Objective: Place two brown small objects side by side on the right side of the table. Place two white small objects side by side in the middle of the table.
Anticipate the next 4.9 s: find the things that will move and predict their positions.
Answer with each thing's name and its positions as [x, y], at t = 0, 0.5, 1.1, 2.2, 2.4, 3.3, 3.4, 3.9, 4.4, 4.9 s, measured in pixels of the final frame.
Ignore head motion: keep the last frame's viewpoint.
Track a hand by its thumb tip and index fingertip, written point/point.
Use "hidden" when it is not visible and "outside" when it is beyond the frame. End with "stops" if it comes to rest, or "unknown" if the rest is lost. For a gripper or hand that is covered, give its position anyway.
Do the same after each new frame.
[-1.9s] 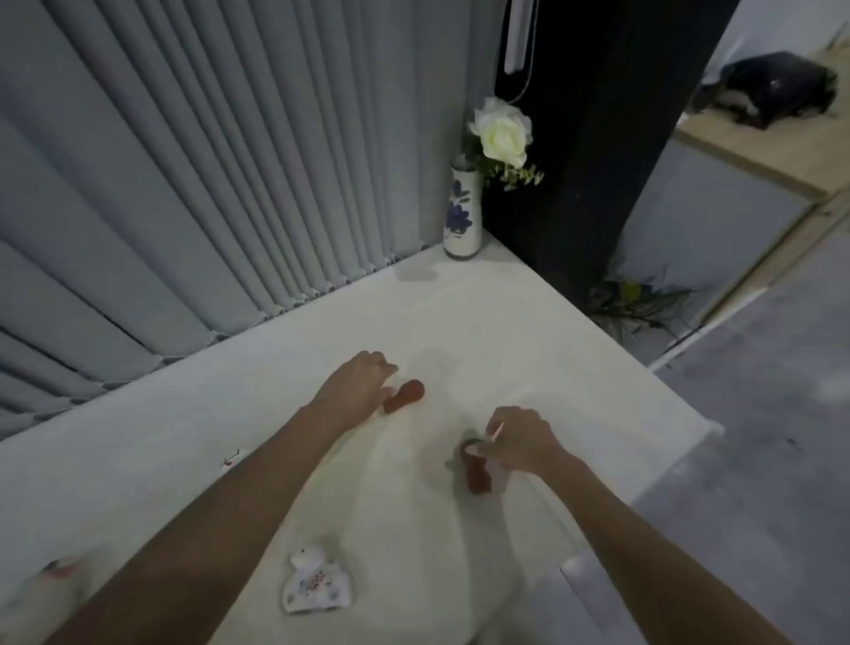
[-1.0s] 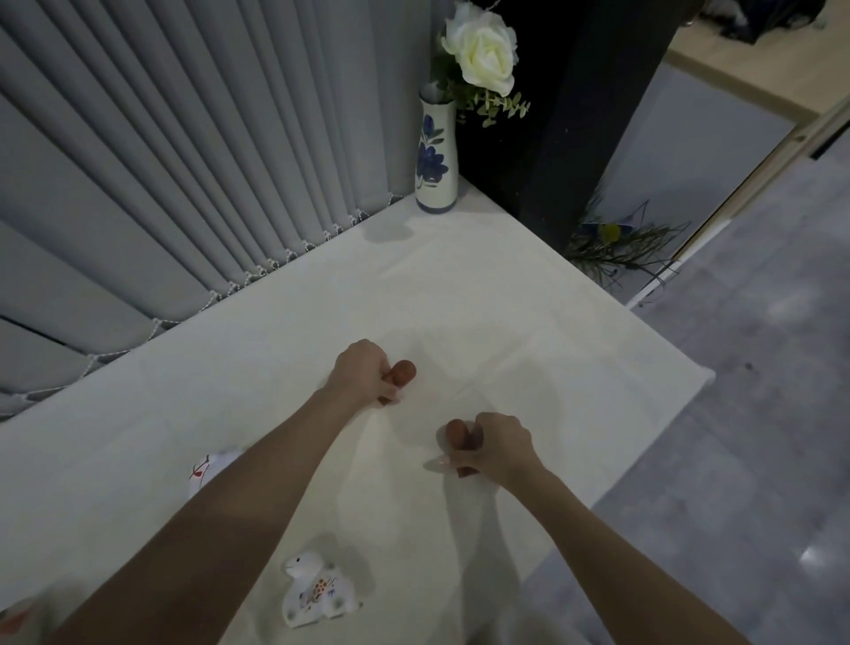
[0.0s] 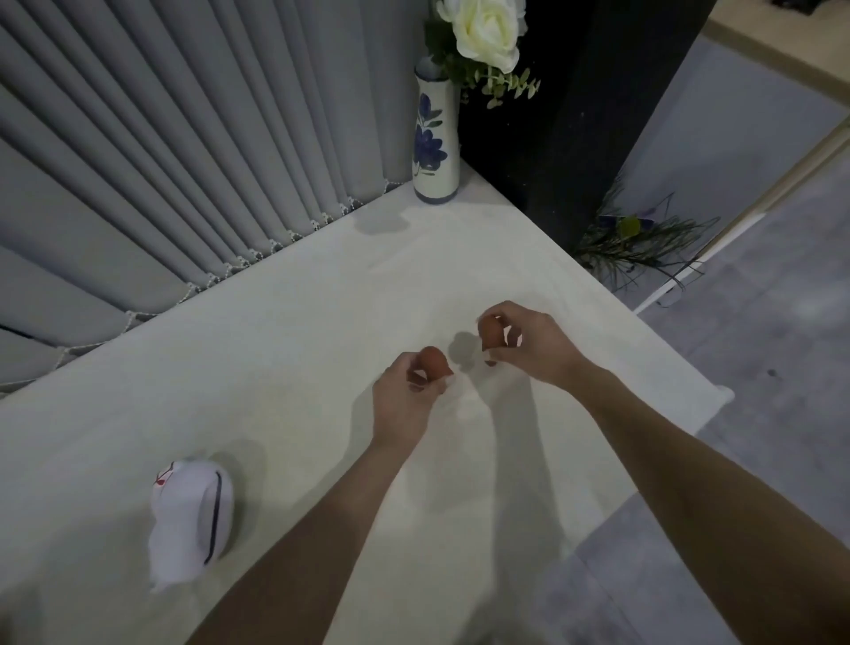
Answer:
small brown clay figurine: [432, 364] [471, 364] stops
white ceramic animal with red markings and purple cord: [189, 521] [189, 521] [189, 521] [195, 516] [206, 506] [344, 434] [349, 430] [357, 436] [339, 443] [339, 443]
small white speckled ceramic animal: [272, 613] [272, 613] [272, 613] [258, 644] outside [406, 399] stops
left hand: [453, 379]/[438, 373] [478, 374]/[472, 363] [441, 406]/[409, 359] [219, 508]/[197, 510] [238, 515]/[196, 497] [349, 472]/[325, 405] [347, 466]/[331, 405] [354, 488]/[342, 402] [277, 513]/[194, 412] outside
right hand: [491, 357]/[483, 330] [506, 358]/[496, 341] [507, 348]/[507, 259] outside/[263, 596] outside/[252, 638] [423, 403]/[396, 380] [423, 403]/[398, 383] [426, 402]/[394, 382] [397, 414]/[332, 325] outside/[45, 585]

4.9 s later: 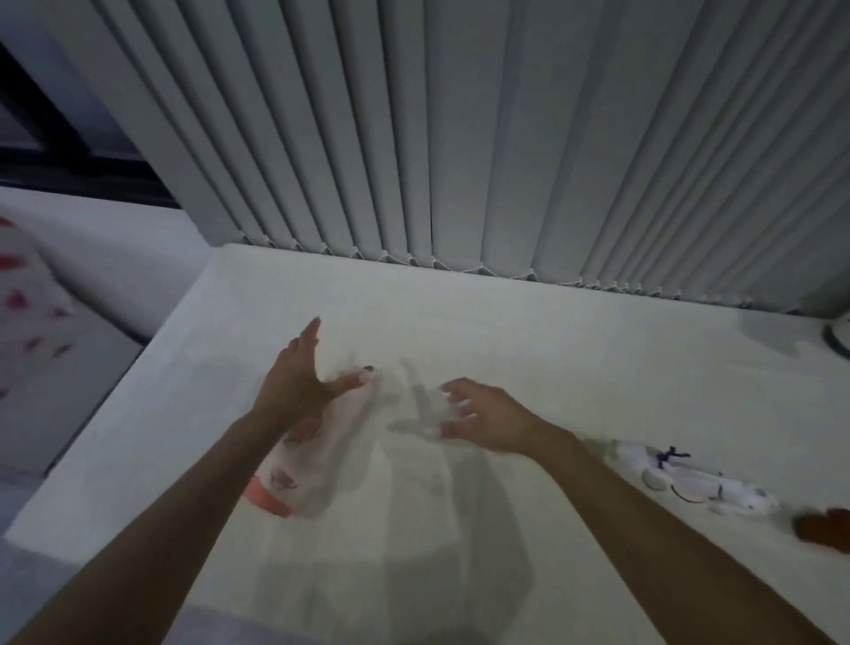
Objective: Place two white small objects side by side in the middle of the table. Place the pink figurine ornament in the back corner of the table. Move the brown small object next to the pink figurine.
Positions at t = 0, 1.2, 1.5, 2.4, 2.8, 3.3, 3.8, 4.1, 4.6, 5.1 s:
pink kimono doll figurine: [312, 450] [521, 386] [547, 396] [541, 416] [659, 311] outside stops
left hand: [366, 379]/[315, 320] [501, 461]/[514, 366] [545, 477]/[523, 368] [539, 480]/[532, 413] [627, 378]/[648, 325] [811, 339]/[830, 292] [821, 332]/[814, 280] [847, 328]/[783, 276] [783, 478]/[760, 401] [823, 553]/[824, 488]
right hand: [432, 432]/[438, 393] [523, 430]/[524, 381] [555, 452]/[559, 385] [555, 455]/[566, 393] [676, 352]/[696, 300] [843, 314]/outside [837, 313]/outside outside [848, 488]/[842, 429] outside

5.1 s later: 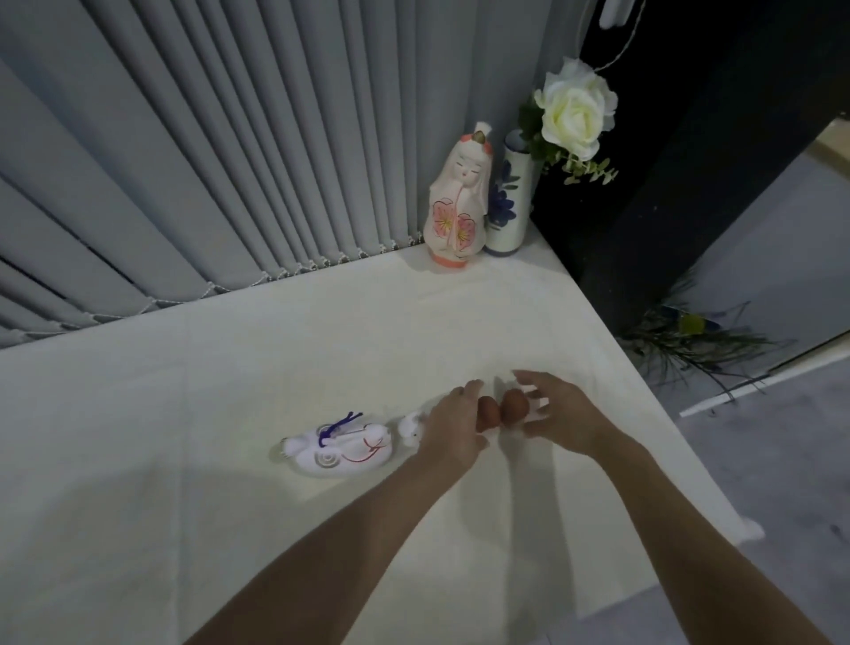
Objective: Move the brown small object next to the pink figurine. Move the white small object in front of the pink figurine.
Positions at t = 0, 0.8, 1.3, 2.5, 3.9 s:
small brown clay figurine: [487, 414] [516, 287] [526, 261] stops
small brown clay figurine: [514, 408] [547, 285] [554, 265] stops
white ceramic animal with red markings and purple cord: [339, 447] [339, 447] [339, 447] [339, 447] [414, 275]
small white speckled ceramic animal: [413, 428] [413, 428] [413, 428] [413, 428] [461, 290]
left hand: [485, 439]/[480, 382] [522, 307]/[521, 279] [525, 279]/[527, 258] [401, 387]/[382, 341] [393, 280]/[427, 261]
right hand: [522, 433]/[513, 375] [542, 302]/[541, 291] [550, 276]/[557, 279] [462, 428]/[448, 362] [461, 295]/[467, 287]

